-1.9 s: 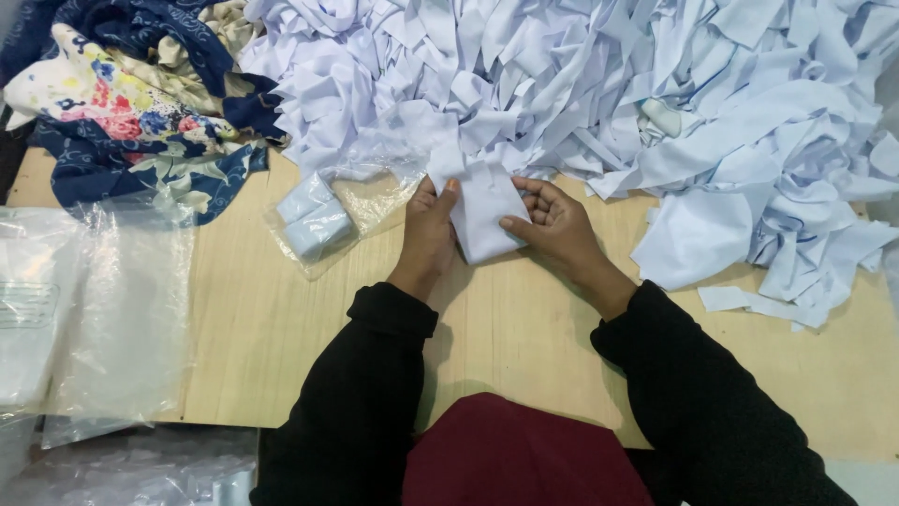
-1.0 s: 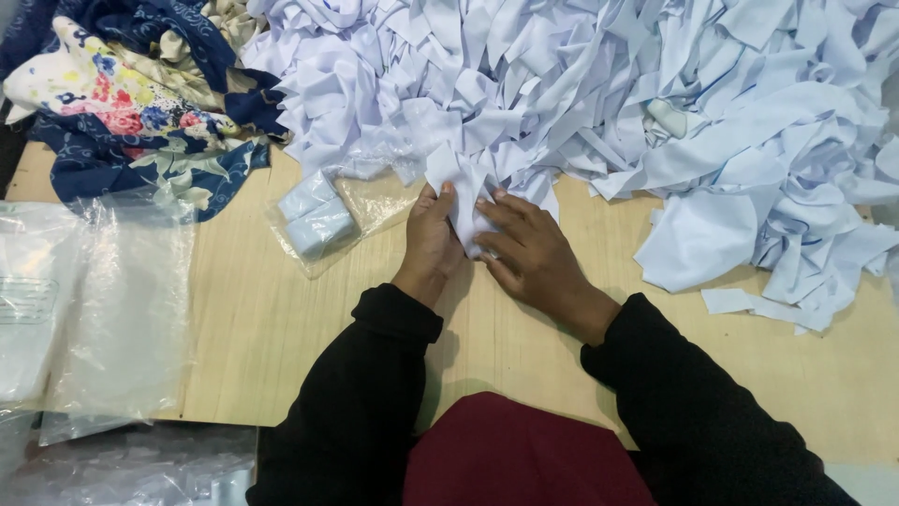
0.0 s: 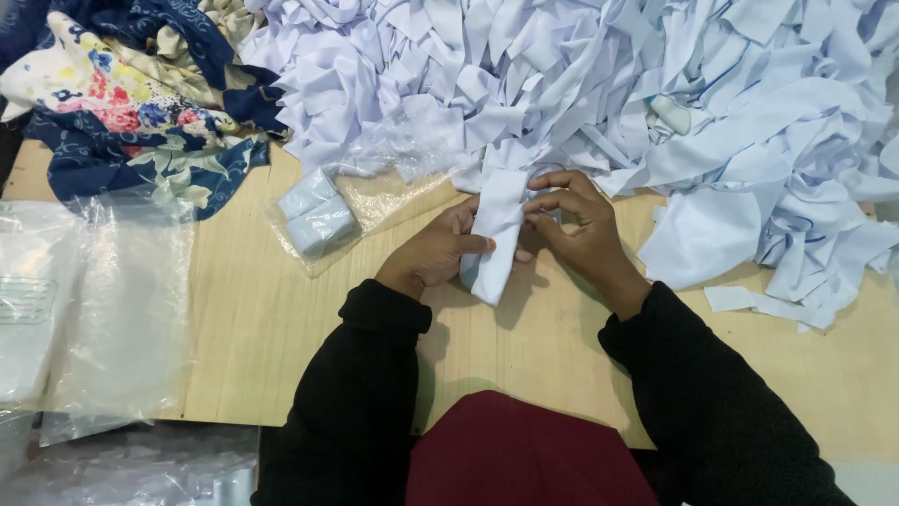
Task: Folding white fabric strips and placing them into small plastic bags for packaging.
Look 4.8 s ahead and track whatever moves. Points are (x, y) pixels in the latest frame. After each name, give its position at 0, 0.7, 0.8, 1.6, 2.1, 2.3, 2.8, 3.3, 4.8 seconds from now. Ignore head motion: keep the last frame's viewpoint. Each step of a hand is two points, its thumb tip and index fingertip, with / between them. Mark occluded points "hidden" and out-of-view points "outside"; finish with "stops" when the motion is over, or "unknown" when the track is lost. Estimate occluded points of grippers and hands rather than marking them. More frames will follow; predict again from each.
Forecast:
white fabric strip: (496, 236) (502, 248) (501, 248) (462, 203) (467, 208) (481, 205) (497, 206) (482, 204) (481, 217)
left hand: (502, 252)/(518, 193) (502, 270)/(525, 200) (500, 267)/(525, 197) (472, 213)/(470, 169) (489, 206)/(485, 176) (503, 208)/(501, 181) (509, 209)/(513, 186) (499, 209)/(497, 183) (491, 192)/(500, 178)
right hand: (528, 217)/(525, 206) (530, 208)/(542, 193) (539, 199)/(547, 189) (491, 245)/(475, 240) (493, 246)/(484, 238) (501, 234)/(494, 224) (504, 230)/(504, 218) (494, 242)/(486, 227) (496, 247)/(496, 237)

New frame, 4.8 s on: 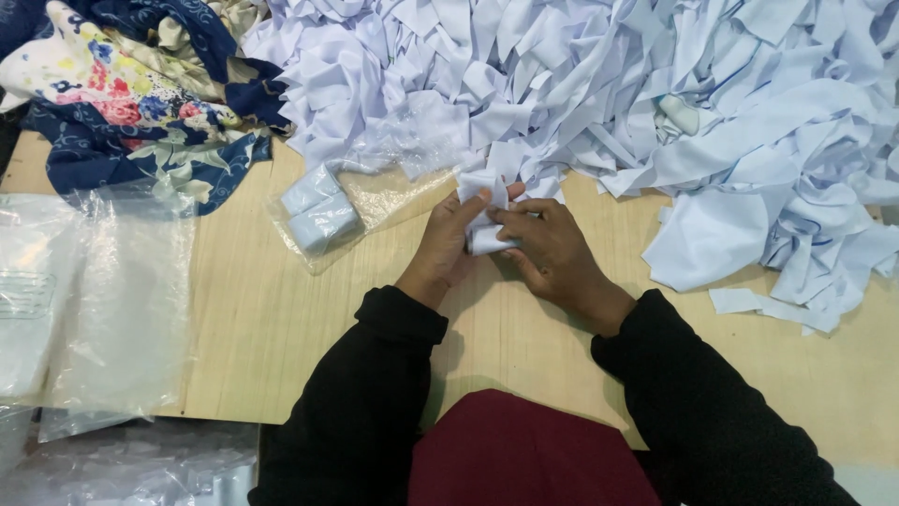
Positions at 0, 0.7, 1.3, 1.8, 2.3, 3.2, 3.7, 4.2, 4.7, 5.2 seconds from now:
white fabric strip: (485, 215) (487, 226) (481, 234) (492, 226) (500, 227) (508, 204) (520, 228) (526, 212) (524, 216) (555, 189)
small clear plastic bag with folded fabric: (358, 201) (358, 201) (358, 201) (358, 201) (358, 201) (358, 201) (358, 201) (358, 201) (358, 201) (386, 211)
left hand: (495, 189)/(504, 176) (493, 215)/(509, 201) (478, 205)/(510, 215) (485, 224)/(508, 166) (495, 228)/(515, 171) (518, 212)/(515, 192) (524, 236)/(509, 175) (515, 230)/(507, 186) (502, 208)/(503, 204) (474, 209)/(463, 194)
right hand: (500, 245)/(500, 235) (504, 250)/(501, 242) (500, 253)/(495, 246) (504, 249)/(492, 235) (513, 228)/(512, 214) (520, 216)/(527, 205) (523, 218)/(521, 205) (532, 213)/(529, 200) (529, 219)/(526, 204) (558, 193)/(559, 184)

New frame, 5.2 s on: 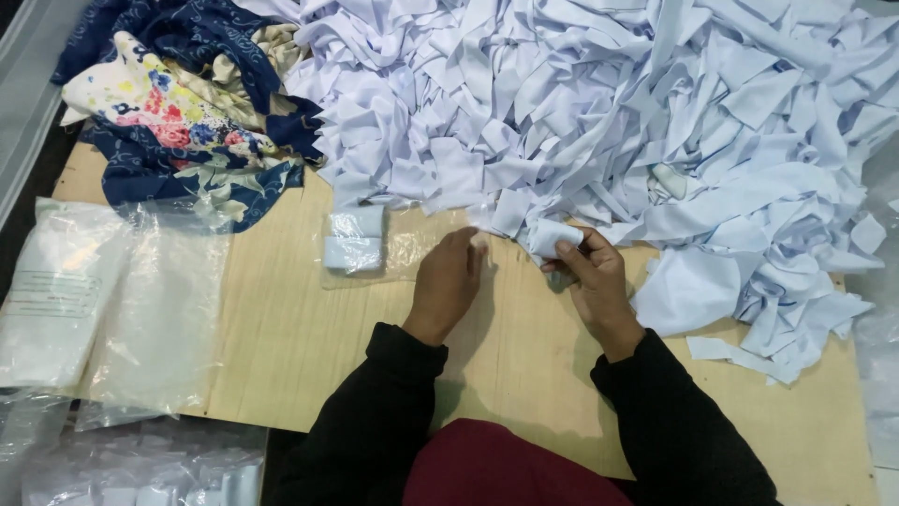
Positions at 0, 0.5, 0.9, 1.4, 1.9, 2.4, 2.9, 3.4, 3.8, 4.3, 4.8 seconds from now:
white fabric strip: (555, 238) (525, 257) (501, 260) (479, 233) (465, 227) (440, 226) (417, 225) stops
left hand: (481, 248)/(472, 233) (482, 261)/(478, 265) (491, 282)/(489, 283) (477, 274)/(467, 241) (486, 282)/(470, 238) (476, 283)/(461, 232) (462, 283)/(460, 227) (454, 277)/(450, 228) (467, 271)/(455, 231) (456, 270)/(438, 224) (450, 273)/(442, 220)
right hand: (557, 241)/(558, 232) (531, 263)/(531, 254) (509, 268)/(513, 257) (477, 231)/(487, 224) (487, 241)/(483, 232) (475, 253)/(464, 249) (469, 258)/(470, 246) (492, 234)/(469, 206) (513, 223)/(509, 192) (467, 252)/(444, 240) (453, 260)/(447, 249)

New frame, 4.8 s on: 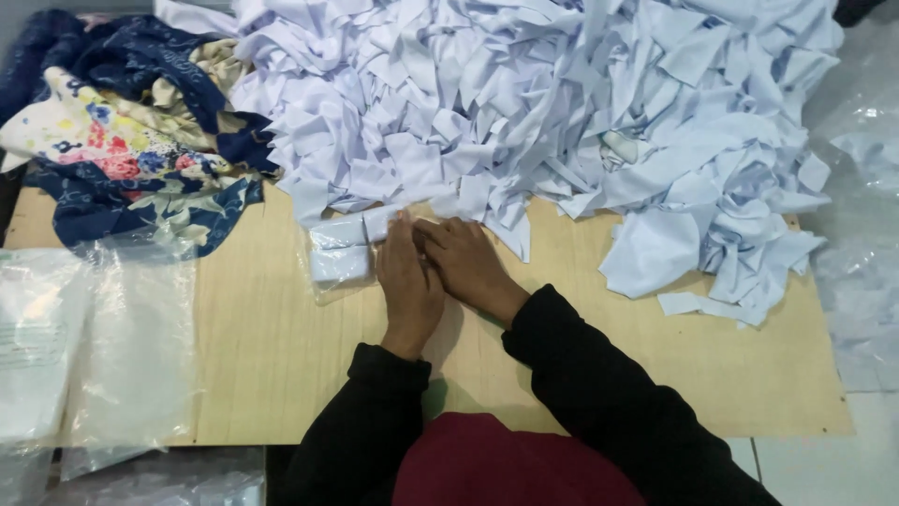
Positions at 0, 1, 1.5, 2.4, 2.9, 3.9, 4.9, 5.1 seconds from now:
tapered white fabric piece: (652, 252) (666, 264) (677, 268) (500, 333) (487, 331) (463, 343) (517, 343) (513, 341)
left hand: (421, 268)/(405, 217) (651, 248)/(661, 231) (676, 254)/(692, 239) (431, 336)/(442, 320) (541, 371)/(529, 353) (234, 358)/(234, 352) (427, 355)/(427, 345) (443, 375)/(453, 359)
right hand: (421, 255)/(414, 245) (704, 233)/(703, 224) (695, 263)/(710, 267) (587, 399)/(591, 392) (565, 388)/(567, 374) (576, 402)/(582, 398) (595, 378)/(596, 366) (556, 378)/(553, 359)

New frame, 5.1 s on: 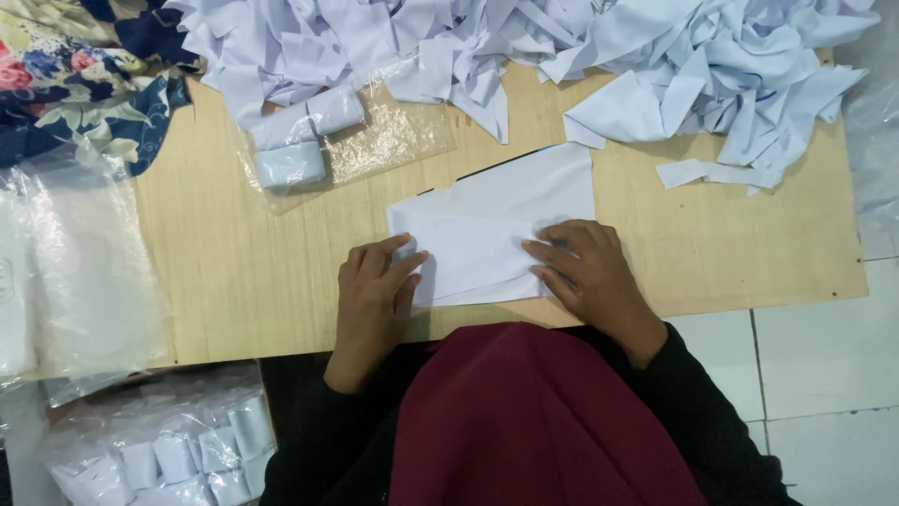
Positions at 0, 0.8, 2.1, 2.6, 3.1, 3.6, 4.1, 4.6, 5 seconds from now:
tapered white fabric piece: (493, 235) (494, 238) (481, 215) (483, 230) (488, 233) (496, 232) (505, 210) (509, 205) (512, 205)
left hand: (413, 274)/(422, 256) (412, 318)/(415, 300) (391, 241)/(374, 220) (386, 245)/(388, 231) (381, 251)/(391, 246) (416, 251)/(427, 245) (450, 227)/(464, 223) (487, 242)/(491, 217) (494, 263)/(485, 233)
right hand: (537, 267)/(533, 248) (572, 290)/(573, 285) (551, 166)/(544, 151) (572, 219)/(565, 216) (569, 215)/(576, 192) (568, 217)/(567, 205) (555, 143)/(544, 129) (554, 134)/(544, 112) (556, 132)/(545, 111)

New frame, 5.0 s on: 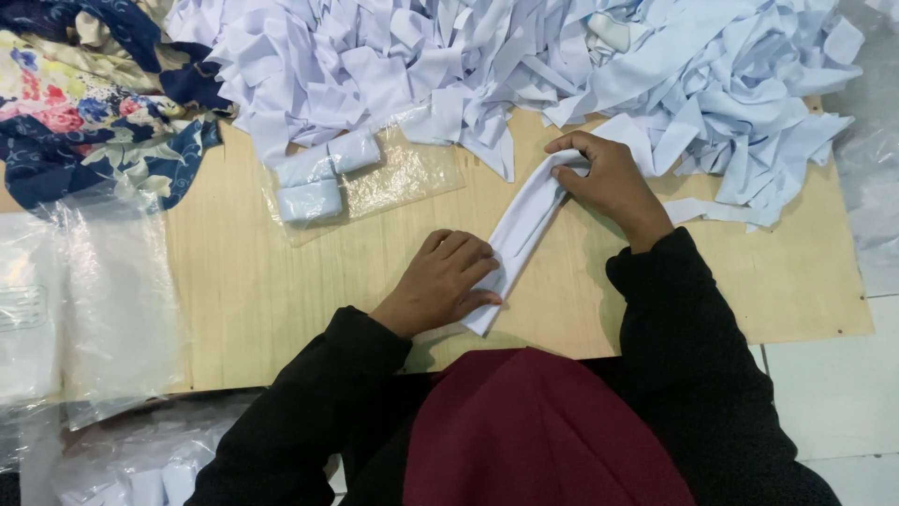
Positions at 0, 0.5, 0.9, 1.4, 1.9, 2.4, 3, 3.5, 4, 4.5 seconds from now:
tapered white fabric piece: (518, 240) (518, 241) (503, 275) (498, 278) (513, 255) (503, 181) (490, 173) (491, 188) (491, 178) (488, 174)
left hand: (501, 295)/(492, 267) (493, 283)/(504, 252) (485, 273)/(483, 257) (465, 258)/(478, 252) (515, 263)/(512, 240) (499, 167)/(503, 167) (473, 155)/(485, 150) (463, 156)/(489, 155) (466, 147)/(482, 141) (484, 159)/(485, 151)
right hand: (559, 172)/(548, 153) (552, 172)/(549, 136) (498, 284)/(487, 263) (464, 333)/(470, 307) (521, 237)/(513, 228) (504, 148)/(497, 113) (494, 159)/(496, 141) (515, 169)/(497, 165) (509, 159)/(493, 170) (513, 140)/(497, 129)

